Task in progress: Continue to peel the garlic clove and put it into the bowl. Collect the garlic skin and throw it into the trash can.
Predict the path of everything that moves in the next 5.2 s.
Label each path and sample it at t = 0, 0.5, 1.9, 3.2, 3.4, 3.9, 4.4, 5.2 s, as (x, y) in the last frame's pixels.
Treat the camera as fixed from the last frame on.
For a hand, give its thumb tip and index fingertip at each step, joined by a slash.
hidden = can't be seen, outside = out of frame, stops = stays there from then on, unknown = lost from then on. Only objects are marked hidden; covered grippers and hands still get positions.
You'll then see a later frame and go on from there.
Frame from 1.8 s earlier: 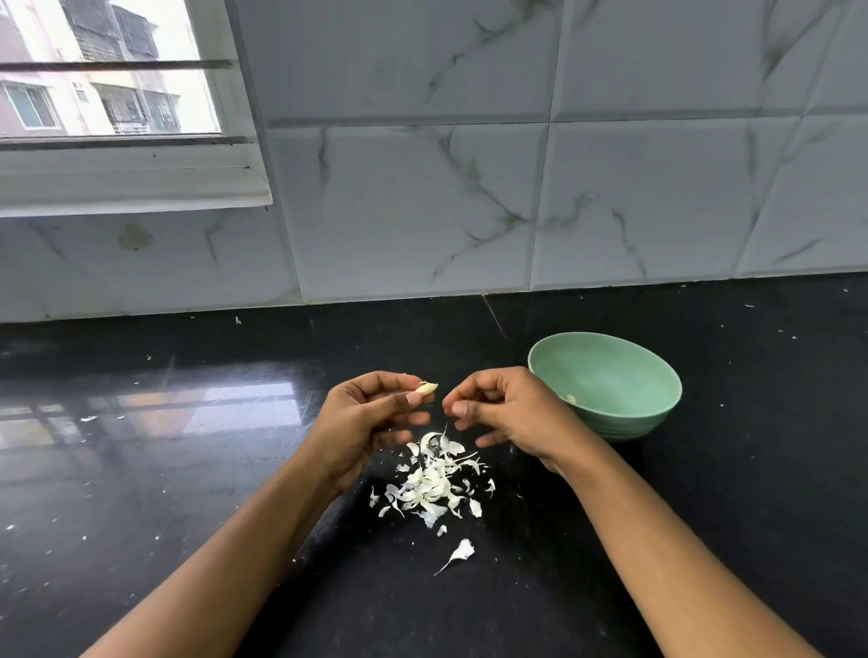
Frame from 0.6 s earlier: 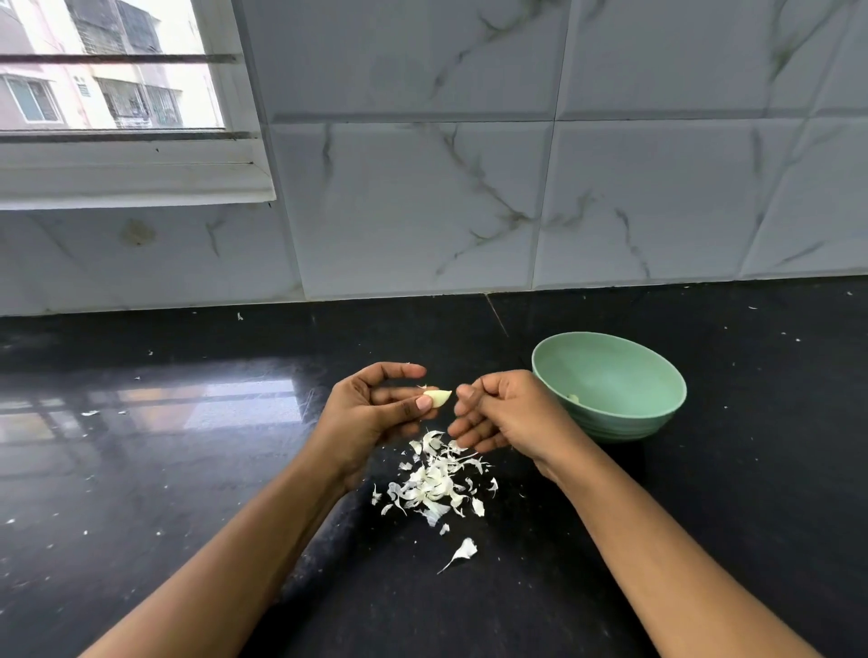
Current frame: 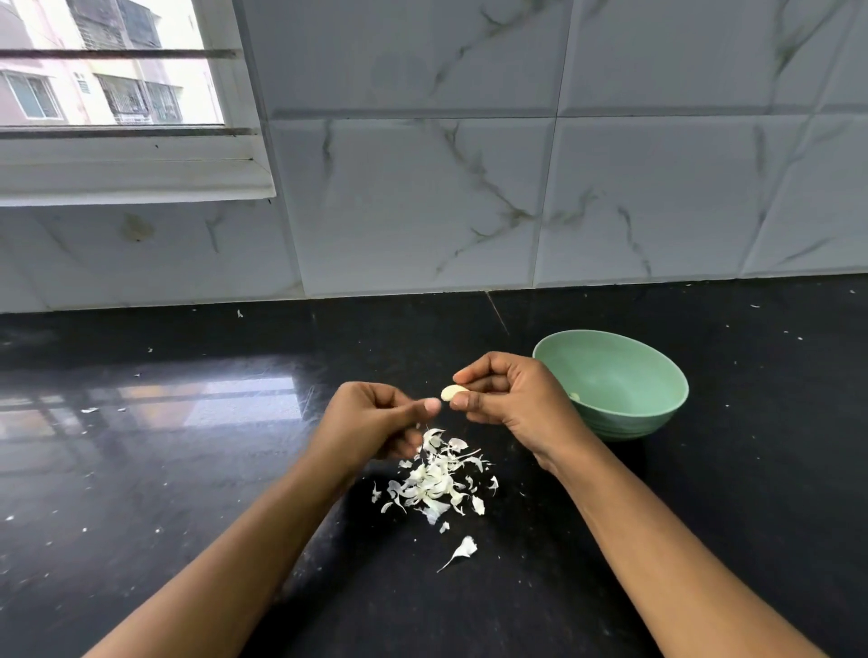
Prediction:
garlic clove: (453, 393) (440, 397) (446, 396) (495, 369) (548, 359) (606, 382) hidden hidden
light green bowl: (610, 383) (610, 383) (610, 383) (610, 383) (610, 383) (617, 397) (605, 399) (608, 401)
left hand: (440, 402)/(420, 422) (446, 403)/(448, 396) (439, 384)/(448, 412) (457, 412)/(456, 396) (504, 367)/(497, 349) (535, 385)/(549, 345) (541, 378)/(550, 361) (380, 439)/(393, 409)
right hand: (449, 400)/(454, 381) (436, 410)/(441, 392) (442, 409)/(444, 375) (499, 366)/(494, 359) (551, 366)/(549, 346) (605, 385)/(596, 369) (621, 353)/(578, 350) (445, 426)/(431, 407)

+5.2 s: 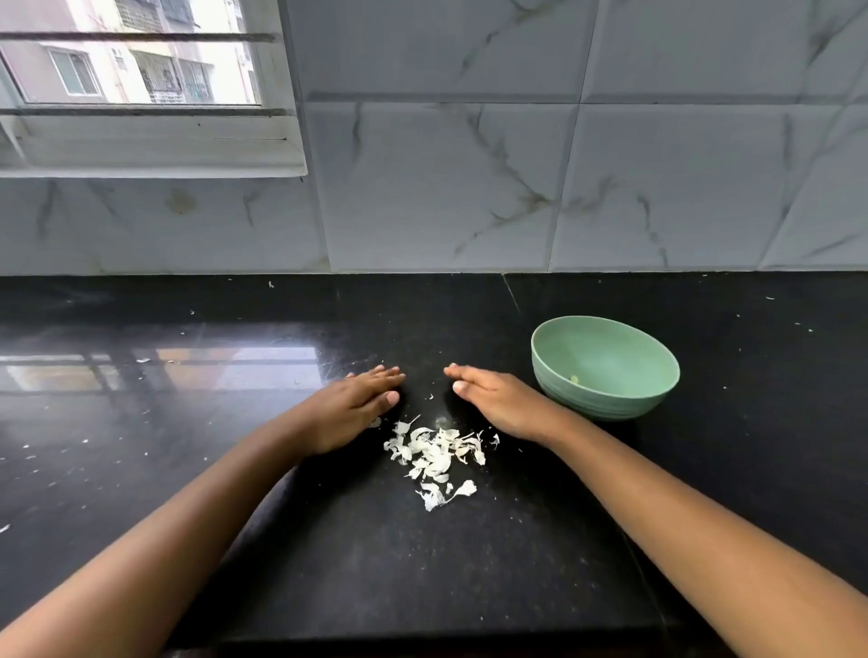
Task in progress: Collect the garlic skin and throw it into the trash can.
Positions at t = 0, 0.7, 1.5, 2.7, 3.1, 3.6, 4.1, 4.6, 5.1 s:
bunch of white garlic skins: (434, 454) (438, 468) (428, 471) (411, 421) (394, 442) (390, 433) (389, 430) (296, 454) (305, 488)
left hand: (396, 396)/(409, 372) (417, 503)/(416, 418) (346, 465)/(367, 430) (352, 402)/(380, 386) (374, 401)/(387, 387) (372, 397)/(389, 377) (372, 394)/(386, 377) (278, 431)/(298, 399) (288, 455)/(310, 421)
right hand: (455, 388)/(443, 372) (447, 490)/(457, 428) (437, 440)/(390, 434) (402, 430)/(394, 415) (378, 415)/(359, 412) (395, 383)/(370, 403) (376, 379)/(365, 375) (417, 501)/(413, 450) (406, 488)/(367, 485)

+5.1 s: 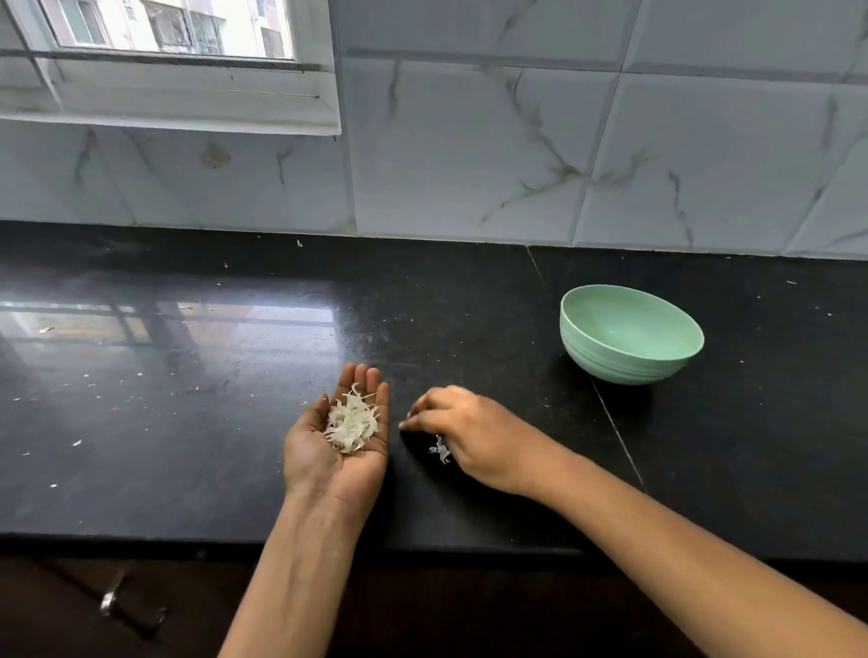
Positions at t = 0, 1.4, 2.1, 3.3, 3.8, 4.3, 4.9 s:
bunch of white garlic skins: (351, 422) (416, 408) (422, 409) (482, 623) (479, 615) (478, 622) (472, 617)
left hand: (335, 392)/(358, 362) (405, 375)/(428, 356) (408, 376)/(430, 357) (497, 585)/(549, 587) (487, 581)/(548, 591) (495, 571)/(523, 575) (481, 584)/(534, 586)
right hand: (441, 429)/(404, 426) (433, 348)/(400, 358) (426, 340)/(398, 354) (492, 408)/(450, 395) (488, 402)/(443, 385) (501, 571)/(455, 562) (454, 441)/(423, 434)

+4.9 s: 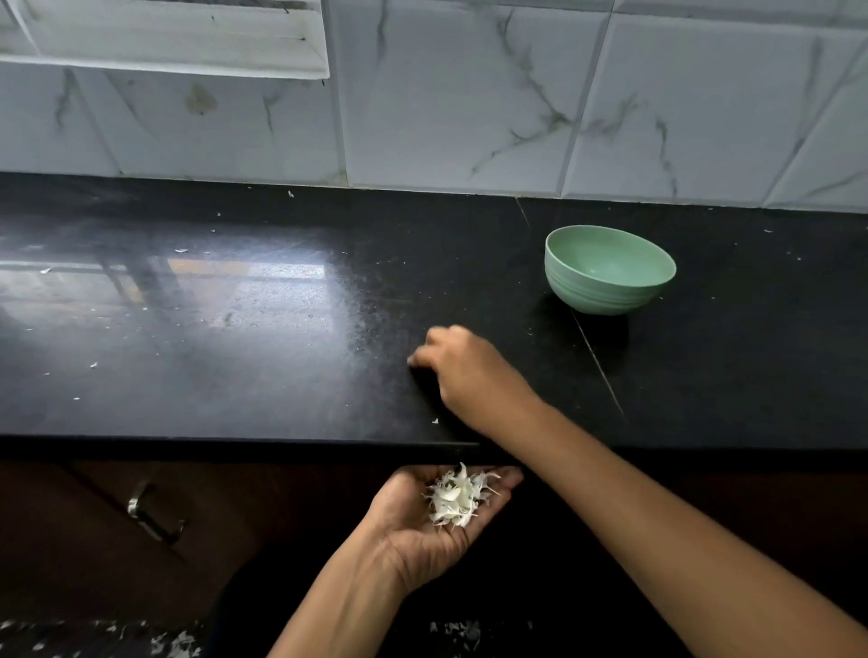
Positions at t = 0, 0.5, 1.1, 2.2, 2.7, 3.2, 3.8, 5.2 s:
bunch of white garlic skins: (458, 497) (452, 504) (444, 502) (446, 505) (464, 503) (454, 509) (451, 505) (391, 544)
left hand: (467, 472)/(512, 469) (471, 468)/(488, 460) (461, 468)/(487, 460) (460, 472)/(491, 466) (474, 476)/(523, 482) (467, 465)/(492, 462) (464, 472)/(488, 463) (398, 495)/(432, 487)
right hand: (444, 359)/(415, 356) (436, 473)/(444, 456) (453, 469)/(424, 470) (463, 467)/(425, 471) (538, 346)/(505, 330) (456, 460)/(412, 426) (446, 459)/(419, 457) (406, 487)/(376, 491)

